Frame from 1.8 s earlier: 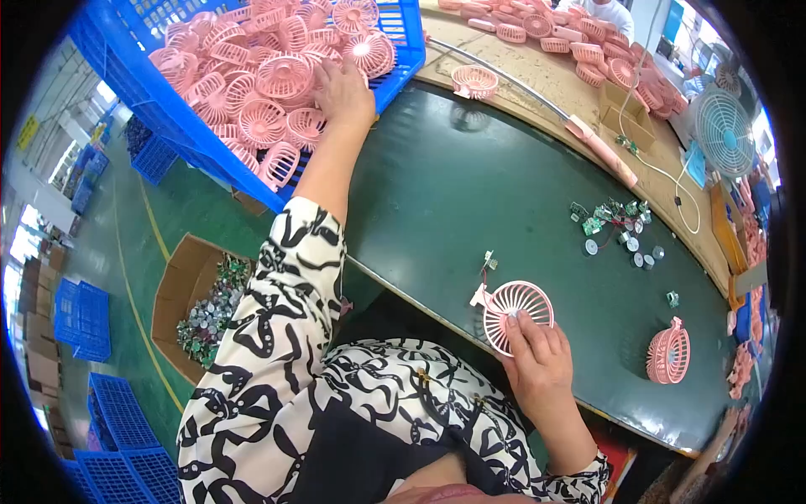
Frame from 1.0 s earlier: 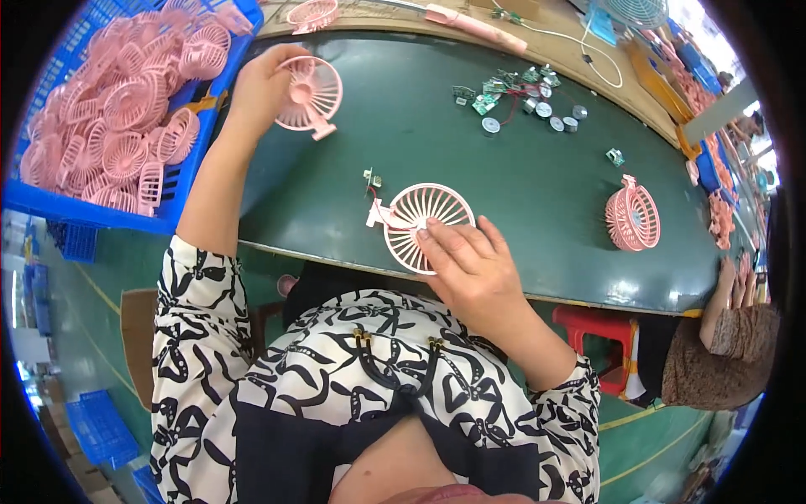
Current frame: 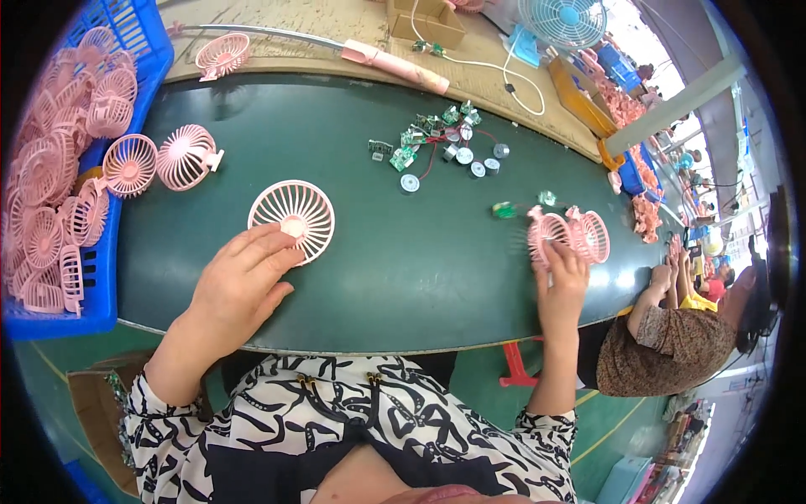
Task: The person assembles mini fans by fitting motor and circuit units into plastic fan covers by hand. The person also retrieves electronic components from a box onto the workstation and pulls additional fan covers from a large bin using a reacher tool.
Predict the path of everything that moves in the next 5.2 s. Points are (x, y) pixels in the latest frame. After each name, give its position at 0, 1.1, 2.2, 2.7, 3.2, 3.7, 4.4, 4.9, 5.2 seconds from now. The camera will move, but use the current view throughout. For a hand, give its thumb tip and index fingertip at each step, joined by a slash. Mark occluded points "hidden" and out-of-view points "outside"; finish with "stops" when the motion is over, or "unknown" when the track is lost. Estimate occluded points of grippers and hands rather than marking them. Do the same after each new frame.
pink fan cover with motor: (549, 239) (620, 251) stops
pink fan cover: (291, 222) (368, 318) (371, 306) (367, 304) (381, 306) (517, 232) (544, 219) (561, 211) (561, 211)
pink fan cover: (130, 165) (130, 165) (130, 165) (130, 165) (130, 165) (133, 184) (314, 279) (315, 331) (332, 326)
motor with wired circuit board: (409, 183) (385, 199) (324, 318) (315, 318) (349, 330) hidden hidden hidden hidden
motor with wired circuit board: hidden hidden hidden hidden hidden (493, 150) (488, 139) (405, 196) (429, 261)
left hand: (279, 290)/(293, 254) (300, 332)/(307, 314) (295, 328)/(298, 313) (291, 329)/(295, 313) (141, 229)/(129, 195) (150, 210)/(145, 201) (295, 320)/(301, 282) (300, 346)/(306, 322) (304, 334)/(312, 317)
right hand: (533, 266)/(543, 243) (387, 223)/(392, 213) (350, 327)/(328, 308) (345, 357)/(318, 316) (373, 368)/(339, 338) (503, 267)/(511, 243) (483, 132)/(484, 131) (418, 202)/(420, 191) (437, 272)/(436, 252)

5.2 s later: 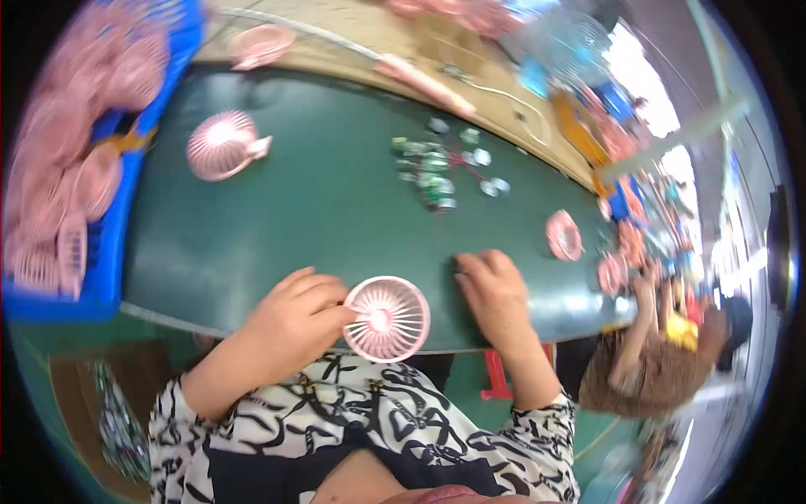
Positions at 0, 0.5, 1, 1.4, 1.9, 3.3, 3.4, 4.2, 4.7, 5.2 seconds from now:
pink fan cover: (385, 319) (388, 305) (388, 306) (387, 302) (374, 308) (366, 322) (371, 323) (531, 260) (538, 265) (538, 265)
pink fan cover: (223, 145) (223, 145) (223, 145) (223, 145) (223, 145) (223, 145) (223, 145) (188, 153) (316, 276) (342, 294)
motor with wired circuit board: (458, 266) (493, 255) (483, 253) (394, 291) (378, 305) (330, 331) (344, 330) hidden hidden hidden
motor with wired circuit board: hidden (434, 207) (434, 207) (434, 207) (434, 207) (434, 207) (434, 207) (434, 207) (434, 207) (419, 226)
left hand: (336, 332)/(348, 315) (353, 311)/(367, 295) (352, 311)/(369, 295) (351, 315)/(363, 301) (333, 318)/(343, 303) (311, 340)/(319, 325) (315, 342)/(321, 326) (227, 170)/(242, 155) (266, 276)/(267, 259) (278, 302)/(279, 276)
right hand: (456, 278)/(458, 259) (474, 266)/(486, 253) (463, 262)/(477, 250) (395, 316)/(399, 299) (377, 327)/(373, 302) (357, 357)/(347, 317) (362, 375)/(347, 331) (512, 283)/(525, 260) (460, 249)/(467, 224) (410, 237)/(414, 218)

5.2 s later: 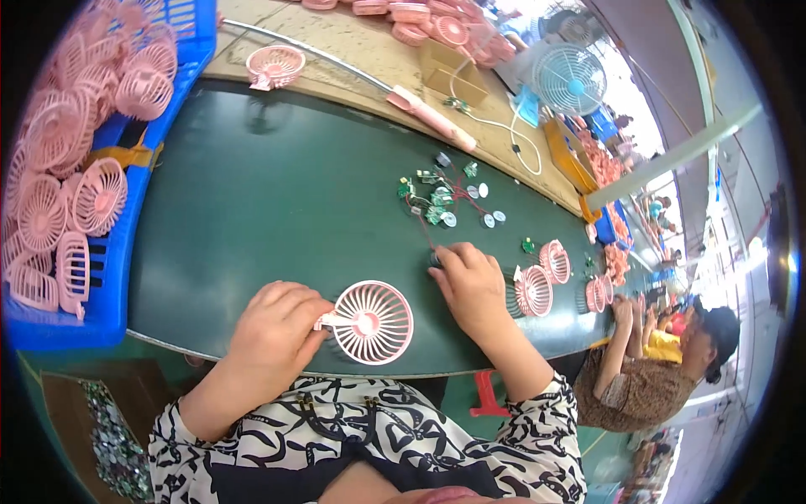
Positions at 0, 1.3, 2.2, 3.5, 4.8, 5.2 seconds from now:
pink fan cover: (373, 323) (374, 333) (377, 324) (532, 263) stops
pink fan cover: (275, 64) hidden (287, 69) (364, 303) (367, 315) (373, 323)
motor with wired circuit board: (436, 258) (375, 333) (373, 322) hidden hidden hidden
motor with wired circuit board: hidden hidden hidden (492, 210) (490, 126) (449, 174)
tangle of motors and circuit boards: (446, 195) (446, 195) (446, 195) (446, 195) (449, 176) (355, 190)
left hand: (319, 332)/(325, 308) (317, 345)/(317, 329) (312, 127)/(315, 82) (320, 328)/(328, 303) (317, 330)/(327, 310) (319, 336)/(327, 324)
right hand: (434, 271)/(438, 253) (378, 349)/(352, 329) (398, 371)/(383, 340) (478, 255)/(490, 221) (490, 117)/(480, 114) (446, 158)/(440, 152)

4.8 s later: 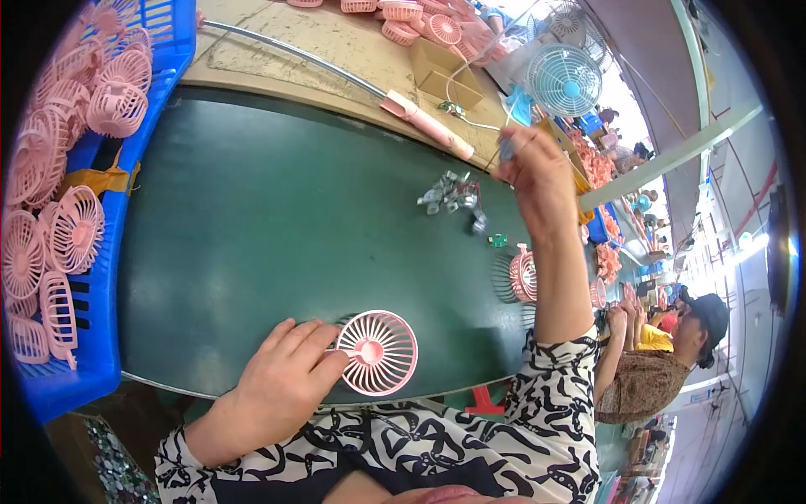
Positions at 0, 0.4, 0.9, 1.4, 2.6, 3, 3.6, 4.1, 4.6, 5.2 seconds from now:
pink fan cover: (377, 352) (382, 362) (385, 375) (389, 380) (378, 381) (391, 399) (460, 341) (518, 308) stops
pink fan cover: hidden hidden hidden (73, 233) (73, 233) (73, 233) (154, 251) (312, 308) (364, 343) (394, 366)
motor with wired circuit board: (506, 150) (463, 203) (617, 178) (470, 340) (372, 385) (384, 403) (461, 348) hidden hidden hidden
motor with wired circuit board: hidden hidden (493, 207) (493, 207) (493, 207) (493, 207) (493, 207) (493, 207) (478, 267) (437, 369)
tangle of motors and circuit boards: (455, 198) (355, 212) (407, 210) stops
left hand: (328, 376)/(338, 355) (330, 381)/(339, 370) (332, 396)/(338, 386) (342, 394)/(355, 384) (330, 397)/(337, 387) (326, 426)/(334, 417) (193, 320)/(190, 284) (277, 366)/(308, 337) (328, 412)/(343, 392) (355, 399)/(367, 386)
right hand: (509, 143)/(497, 137) (464, 188)/(455, 180) (610, 180)/(601, 164) (467, 350)/(478, 332) (383, 395)/(373, 372) (389, 439)/(381, 407) (453, 379)/(459, 356) (513, 254)/(521, 230) (469, 286)/(477, 273) (427, 383)/(437, 367)

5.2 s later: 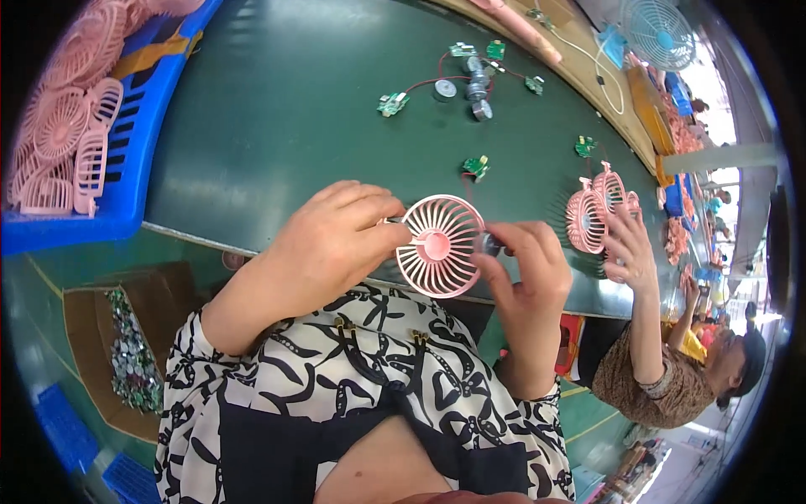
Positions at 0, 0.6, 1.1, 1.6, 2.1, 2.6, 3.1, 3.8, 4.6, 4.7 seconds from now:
pink fan cover: (441, 246) (449, 257) (462, 260) (464, 250) (474, 244) (479, 230) (477, 237) (550, 228) (599, 222) (599, 222)
pink fan cover: hidden hidden hidden hidden hidden hidden (243, 156) (274, 137) (436, 238) (440, 231)
motor with wired circuit board: (489, 244) (434, 255) (449, 265) (459, 270) (469, 266) (474, 257) (486, 261) hidden hidden hidden
motor with wired circuit board: hidden hidden hidden hidden hidden hidden hidden hidden (579, 154) (545, 156)
blue crate of fan covers: (82, 120) (82, 120) (82, 120) hidden (68, 83) (91, 84) stops
left hand: (383, 252)/(401, 232) (377, 263)/(393, 246) (373, 279)/(384, 261) (136, 147)/(117, 124) (98, 179)/(90, 163) (120, 174)/(99, 134) (235, 137)/(233, 102) (213, 188)/(241, 115) (380, 217)/(377, 200) (385, 214)/(384, 195)
right hand: (474, 254)/(490, 231) (442, 268)/(425, 240) (434, 327)/(428, 277) (451, 329)/(452, 293) (460, 327)/(463, 293) (466, 317)/(471, 284) (468, 321)/(482, 288) (578, 164)/(588, 130) (577, 157)/(570, 139) (549, 165)/(544, 142)

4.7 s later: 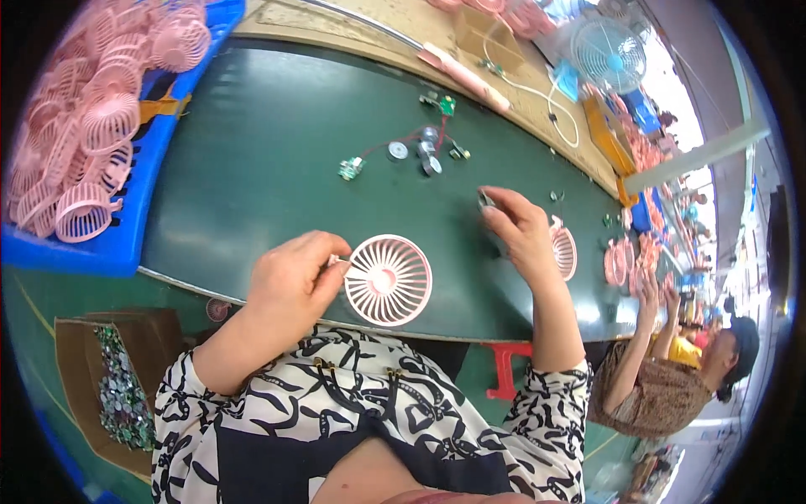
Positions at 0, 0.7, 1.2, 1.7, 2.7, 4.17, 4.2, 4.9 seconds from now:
pink fan cover: (388, 280) (397, 283) (379, 287) (368, 296) (405, 329) (563, 260) stops
pink fan cover: (110, 123) (110, 123) (110, 123) (110, 123) (110, 123) (370, 253) (371, 253) (394, 274)
motor with wired circuit board: (486, 203) (486, 272) (459, 279) (379, 298) (394, 311) hidden hidden hidden
motor with wired circuit board: hidden hidden hidden hidden hidden (449, 152) (448, 153) (459, 193)
left hand: (341, 268)/(339, 253) (346, 304)/(363, 283) (341, 302)/(352, 285) (336, 303)/(346, 293) (142, 150)/(132, 115) (289, 273)/(318, 244) (293, 275)/(323, 246) (347, 307)/(367, 282)
right hand: (489, 210)/(485, 190) (478, 279)/(487, 262) (448, 291)/(459, 272) (396, 312)/(374, 287) (404, 363)/(386, 326) (458, 159)/(460, 140) (454, 154)/(455, 138) (470, 196)/(469, 181)

